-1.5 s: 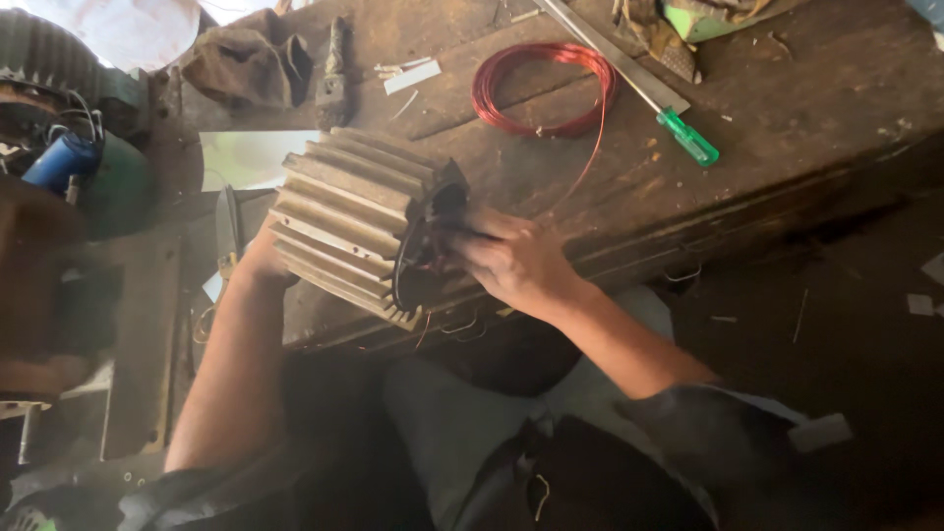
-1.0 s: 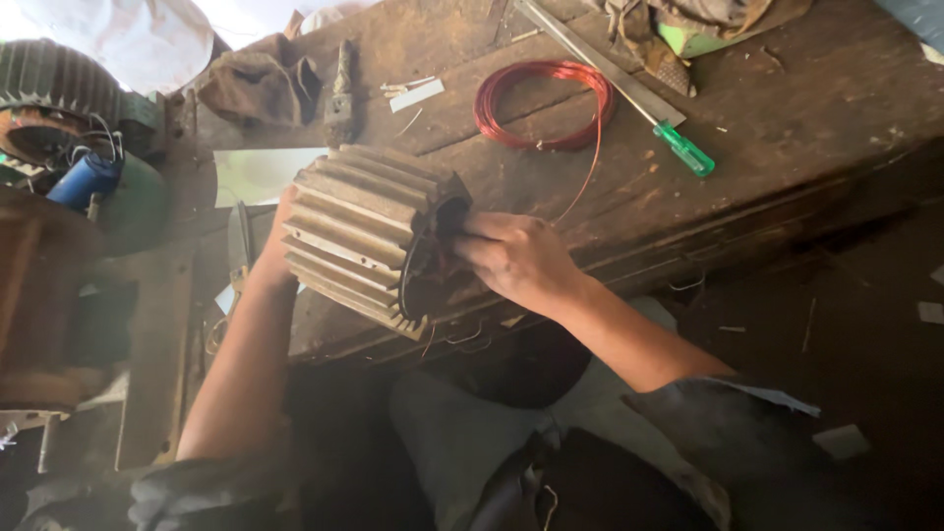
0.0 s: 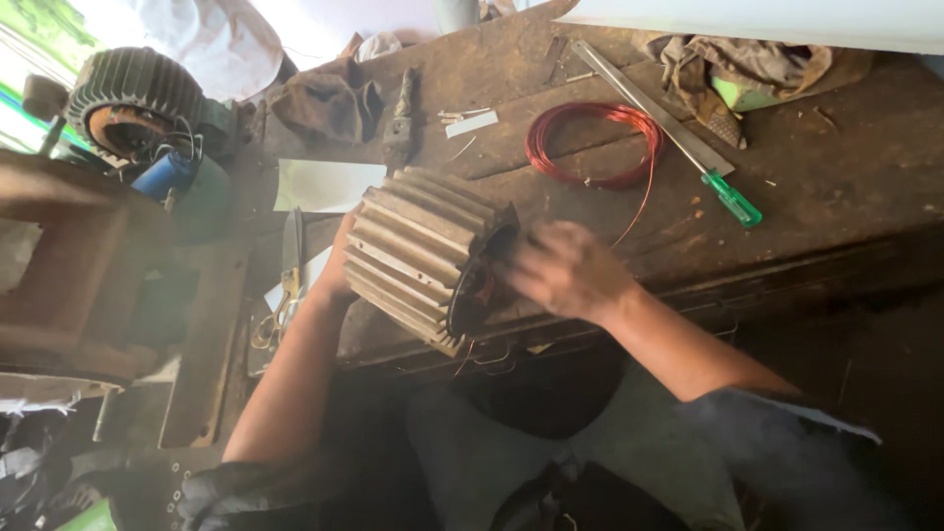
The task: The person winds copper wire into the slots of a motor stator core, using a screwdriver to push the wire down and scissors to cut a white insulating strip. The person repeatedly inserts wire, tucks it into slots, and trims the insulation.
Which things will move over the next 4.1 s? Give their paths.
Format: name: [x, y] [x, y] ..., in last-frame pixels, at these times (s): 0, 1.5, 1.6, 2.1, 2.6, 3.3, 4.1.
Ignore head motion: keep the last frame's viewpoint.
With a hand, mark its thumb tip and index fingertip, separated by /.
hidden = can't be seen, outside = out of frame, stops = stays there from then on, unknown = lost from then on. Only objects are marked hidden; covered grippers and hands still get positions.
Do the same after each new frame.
left hand: [396, 232]/[399, 195] [389, 242]/[395, 189] [387, 260]/[401, 192] [394, 264]/[407, 195] [396, 261]/[407, 193] [397, 264]/[398, 190] [390, 231]/[398, 200]
right hand: [508, 305]/[492, 264] [482, 299]/[490, 277] [486, 302]/[491, 276] [488, 311]/[502, 287] [513, 295]/[523, 291] [481, 299]/[497, 261] [507, 286]/[484, 266]

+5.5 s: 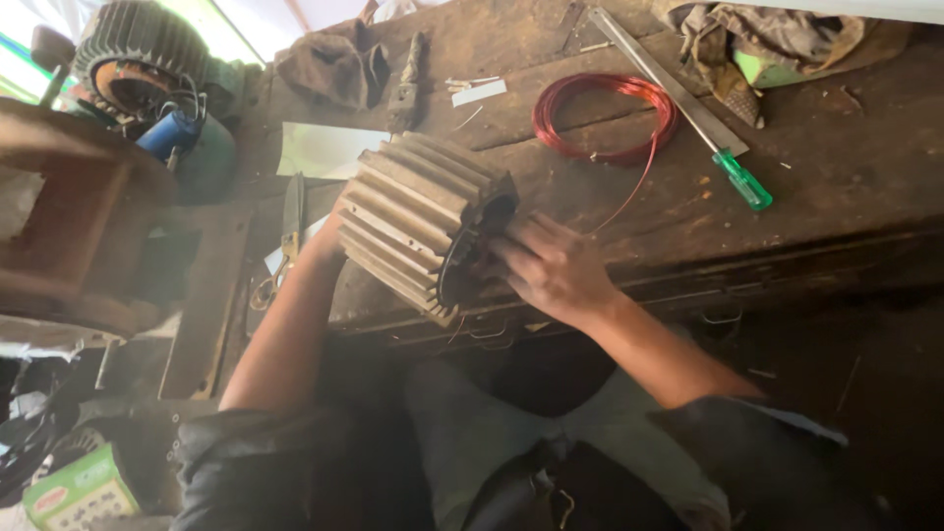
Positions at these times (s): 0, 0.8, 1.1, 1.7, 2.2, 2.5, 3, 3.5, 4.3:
finned motor stator: [426, 226] [425, 227] [425, 226] [424, 227] [421, 227] [423, 227] [425, 227] [425, 224] [437, 204]
green-handled screwdriver: [704, 137] [704, 137] [704, 137] [704, 137] [704, 137] [704, 137] [704, 137] [704, 137] [678, 389]
left hand: [393, 187]/[412, 162] [399, 230]/[411, 168] [397, 225]/[404, 156] [391, 228]/[400, 166] [382, 197]/[398, 176] [383, 197]/[398, 169] [392, 192]/[405, 171] [383, 182]/[400, 163] [406, 226]/[421, 176]
right hand: [505, 270]/[495, 243] [488, 263]/[512, 228] [480, 268]/[484, 232] [475, 275]/[482, 247] [504, 271]/[471, 236] [508, 258]/[493, 242] [506, 256]/[485, 241] [683, 188]/[712, 166] outside

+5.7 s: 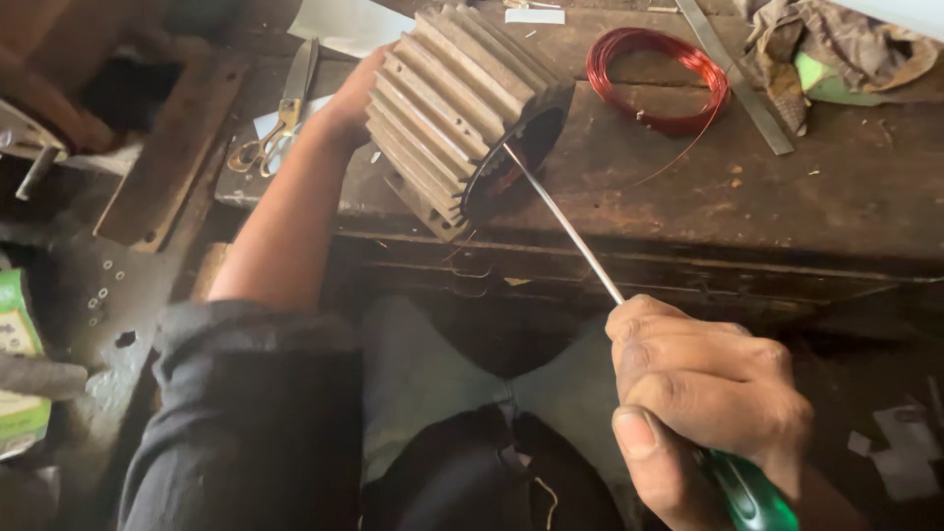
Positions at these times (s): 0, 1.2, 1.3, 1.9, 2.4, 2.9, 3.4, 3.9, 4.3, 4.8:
green-handled screwdriver: [602, 277] [653, 230] [653, 256] [617, 248] [568, 257] [633, 313] [614, 131] [550, 4] stops
short white paper strip: [534, 16] [534, 16] [534, 16] [534, 16] [534, 16] [534, 16] [531, 3] outside stops
left hand: [437, 73]/[448, 50] [431, 130]/[449, 36] [430, 135]/[458, 59] [439, 110]/[456, 55] [439, 118]/[458, 69] [444, 107]/[464, 65] [441, 111]/[453, 75] [425, 117]/[423, 113] [430, 122]/[434, 117] [434, 117]/[440, 108]
right hand: [618, 430]/[657, 450] [813, 328]/[792, 349] [778, 392]/[797, 401] [732, 376]/[711, 370] [577, 373]/[613, 389] [681, 442]/[702, 470] [633, 164]/[629, 161] [531, 190]/[518, 175] [545, 203]/[523, 189] [533, 202]/[509, 180]

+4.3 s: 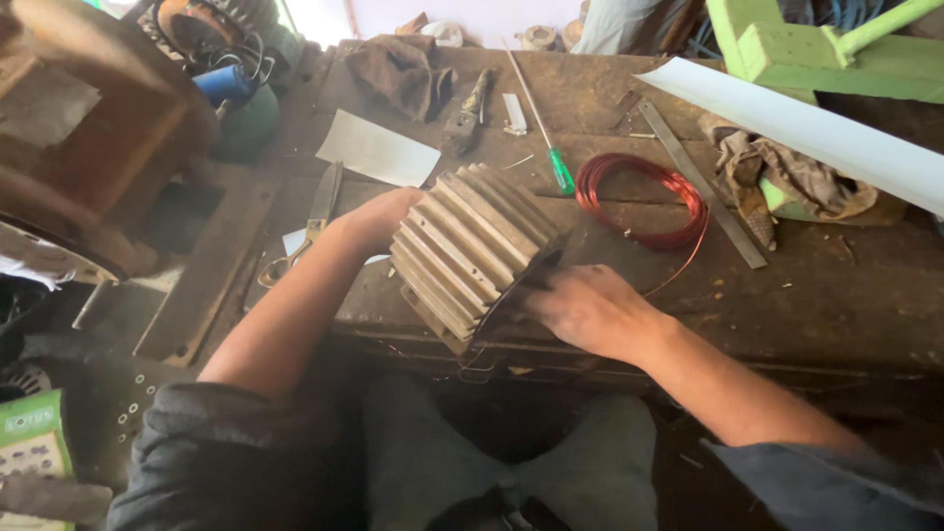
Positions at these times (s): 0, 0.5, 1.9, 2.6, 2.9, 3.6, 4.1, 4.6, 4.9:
brass-handled scissors: [314, 227] [314, 227] [335, 259] [393, 389] [365, 353] [339, 332] [307, 290] [319, 301] [311, 263]
small white insulation sheet: [301, 245] [301, 245] [301, 245] [299, 253] [314, 248] [289, 248] [317, 234] [318, 238] [333, 250]
narrow white insulation strip: hidden hidden hidden hidden hidden hidden hidden [303, 270] [272, 278]
left hand: [442, 239]/[445, 232] [445, 233]/[450, 223] [304, 295]/[295, 277] [281, 285]/[288, 275] [292, 285]/[288, 266] [281, 276]/[277, 257] [283, 257]/[286, 243] [276, 249]/[278, 241] [241, 272]/[233, 254]
right hand: [547, 315]/[527, 302] [537, 320]/[515, 300] [365, 322]/[335, 304] [400, 450]/[414, 449] [372, 398]/[379, 408] [340, 377]/[364, 390] [309, 319]/[328, 348] [333, 339]/[352, 361] [312, 313]/[317, 300]

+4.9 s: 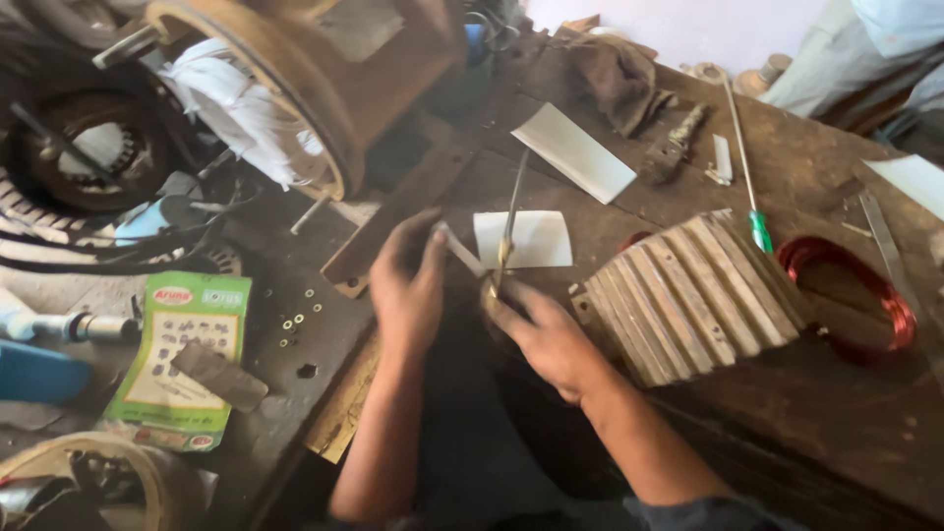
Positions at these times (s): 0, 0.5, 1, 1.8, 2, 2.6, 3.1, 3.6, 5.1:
finned motor stator: [689, 299] [689, 299] [689, 299] [689, 299] [663, 306] [660, 307] [655, 304] [659, 307] [667, 310]
brass-handled scissors: [504, 251] [528, 211] stops
narrow white insulation strip: [463, 252] [578, 418] [691, 461] hidden hidden hidden hidden hidden hidden
left hand: [440, 236]/[435, 216] [554, 409]/[565, 400] [657, 462]/[690, 456] [646, 206]/[646, 184] [609, 260]/[600, 245] [623, 269]/[642, 242] [624, 267]/[641, 249] [613, 271]/[634, 249] [617, 272]/[632, 251]
right hand: [489, 300]/[486, 285] [581, 428]/[601, 403] [689, 480]/[705, 470] [731, 384]/[748, 376] [714, 372]/[734, 372] [707, 381]/[741, 368] [697, 365]/[721, 359] [708, 363]/[732, 350] [728, 354]/[743, 353]

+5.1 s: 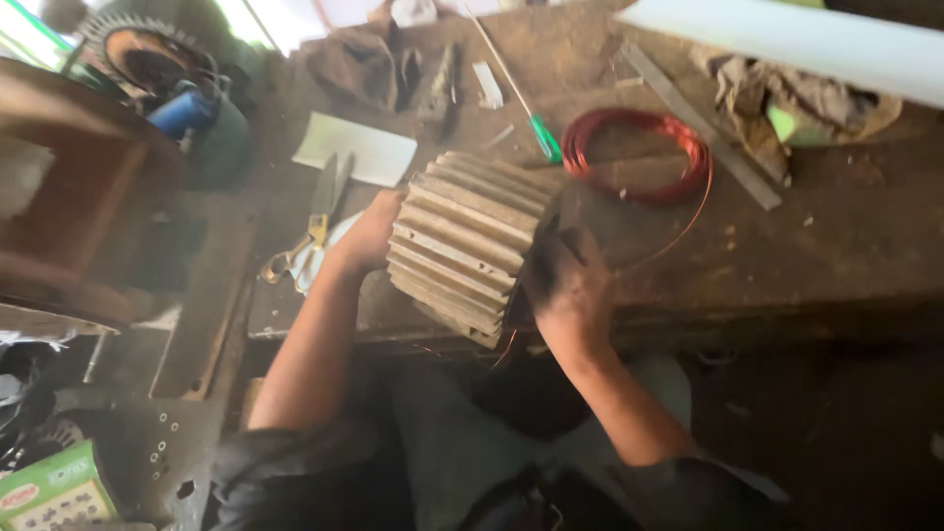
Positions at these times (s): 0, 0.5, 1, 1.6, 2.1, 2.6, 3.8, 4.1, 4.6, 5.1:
finned motor stator: [475, 245] [477, 245] [486, 232] [486, 229] [489, 227] [464, 223] [490, 195] [492, 197] [495, 196] [494, 188]
left hand: [437, 232]/[444, 206] [435, 226]/[442, 208] [460, 174]/[473, 168] [500, 322]/[513, 284] [515, 336]/[512, 320] [450, 279]/[391, 218] [466, 299]/[471, 262] [475, 294]/[478, 258] [486, 275]/[415, 219] [461, 230]/[394, 196]
right hand: [531, 257]/[537, 251] [536, 265]/[543, 248] [541, 279]/[545, 265] [524, 303]/[529, 279] [524, 298]/[529, 270] [470, 260]/[477, 172] [511, 283]/[499, 243] [506, 273]/[501, 246] [523, 314]/[497, 271] [564, 151]/[575, 125]

